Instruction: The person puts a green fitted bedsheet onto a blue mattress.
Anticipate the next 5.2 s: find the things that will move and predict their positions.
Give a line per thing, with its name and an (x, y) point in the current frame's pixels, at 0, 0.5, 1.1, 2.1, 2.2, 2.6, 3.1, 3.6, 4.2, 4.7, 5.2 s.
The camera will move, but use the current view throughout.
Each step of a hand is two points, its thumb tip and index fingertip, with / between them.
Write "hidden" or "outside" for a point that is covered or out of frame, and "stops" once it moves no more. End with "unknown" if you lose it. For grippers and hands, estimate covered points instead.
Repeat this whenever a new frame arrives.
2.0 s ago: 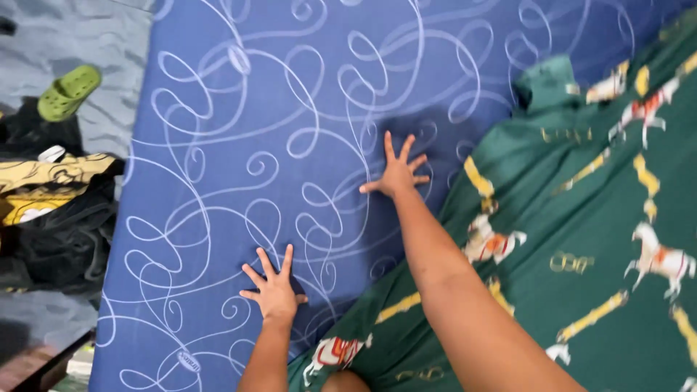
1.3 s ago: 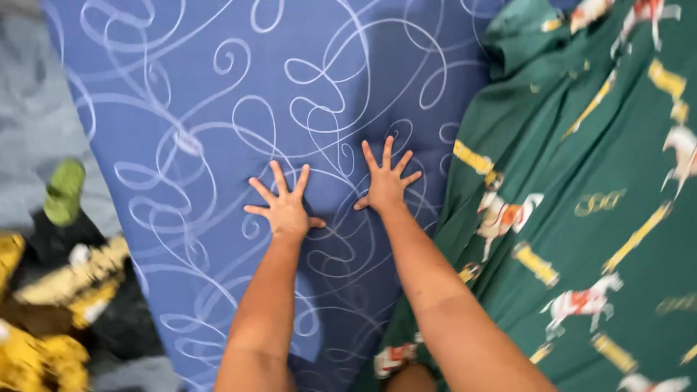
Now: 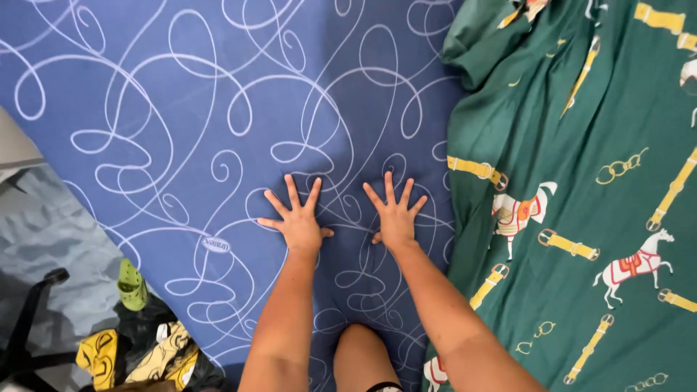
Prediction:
green horse-print fitted bedsheet: (583, 201) (583, 201) (583, 201) (558, 355) outside outside outside outside outside outside outside
left hand: (330, 234)/(318, 177) (325, 223)/(313, 161) (325, 212)/(318, 151) (330, 215)/(325, 147) (342, 207)/(337, 147) (421, 209)/(424, 210) (239, 253)/(236, 254) (340, 216)/(355, 222) (123, 244)/(107, 237) (178, 142)/(216, 165) outside
right hand: (374, 242)/(365, 181) (378, 203)/(368, 167) (364, 256)/(418, 242) (408, 220)/(415, 222) (398, 255)/(403, 250) (410, 325)/(404, 319) (337, 264)/(334, 249) (260, 296)/(252, 303) (159, 259)/(189, 270) (160, 214)/(174, 188) (153, 181)/(172, 173)

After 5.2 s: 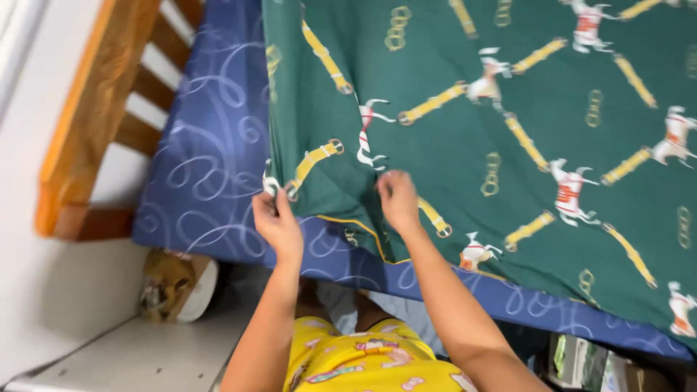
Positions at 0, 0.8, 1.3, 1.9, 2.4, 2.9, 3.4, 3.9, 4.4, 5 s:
green horse-print fitted bedsheet: (501, 136) (432, 127) (394, 128) (389, 143) (372, 152) (380, 128) (359, 100) (326, 94) (290, 103) (268, 104)
left hand: (283, 189)/(281, 192) (232, 164)/(230, 177) (175, 217)/(180, 216) (198, 261)/(190, 256) (155, 262)/(148, 260) (287, 277)/(273, 257) (242, 201)/(231, 200) (166, 246)/(166, 241) (172, 242)/(163, 234) (180, 247)/(169, 233)
right hand: (372, 187)/(372, 182) (302, 161)/(299, 163) (278, 255)/(289, 248) (289, 220)/(282, 220) (251, 319)/(260, 325) (244, 193)/(232, 182) (264, 161)/(261, 154) (166, 198)/(165, 198) (173, 198)/(158, 191) (135, 183)/(138, 180)

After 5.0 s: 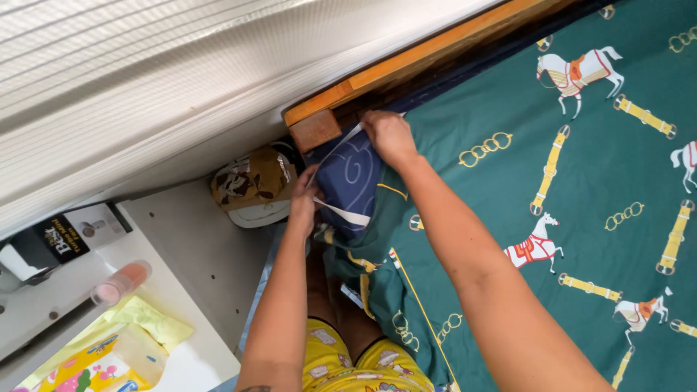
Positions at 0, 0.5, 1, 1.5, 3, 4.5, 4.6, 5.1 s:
green horse-print fitted bedsheet: (550, 201) (545, 198) (539, 206) (546, 246) (481, 281) (492, 307) (489, 307) (479, 290)
left hand: (316, 189)/(317, 166) (328, 212)/(321, 178) (336, 224)/(335, 210) (353, 224)/(342, 220) (364, 291)/(370, 293) (447, 345)/(455, 348) (429, 339)/(434, 341) (362, 315)/(349, 322)
right hand: (362, 124)/(365, 122) (367, 126)/(367, 126) (375, 133)/(374, 128) (378, 214)/(383, 215) (410, 389)/(410, 380) outside outside outside

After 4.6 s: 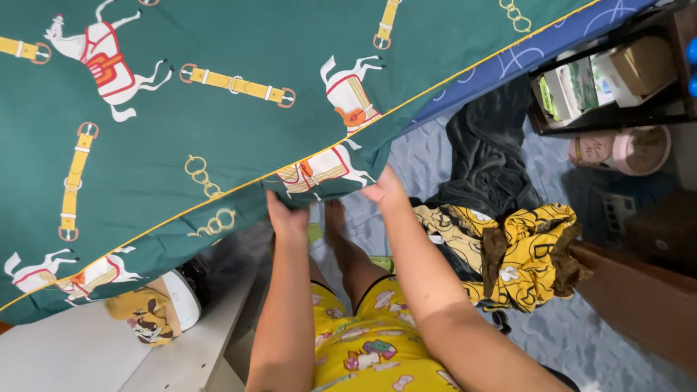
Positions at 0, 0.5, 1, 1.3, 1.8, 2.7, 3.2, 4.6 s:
green horse-print fitted bedsheet: (218, 114) (218, 115) (253, 58) (253, 58) (365, 9) (389, 43) outside outside
left hand: (267, 182)/(282, 167) (279, 228)/(293, 237) (385, 163)/(382, 164) (443, 124)/(438, 126) (462, 108)/(456, 107) (444, 167)/(445, 172) (528, 93)/(524, 95) outside
right hand: (362, 148)/(349, 142) (417, 189)/(411, 185) (430, 183)/(431, 182) (500, 120)/(495, 118) (515, 65)/(509, 61) (524, 155)/(523, 157) (557, 83)/(553, 82) (643, 4)/(607, 23)

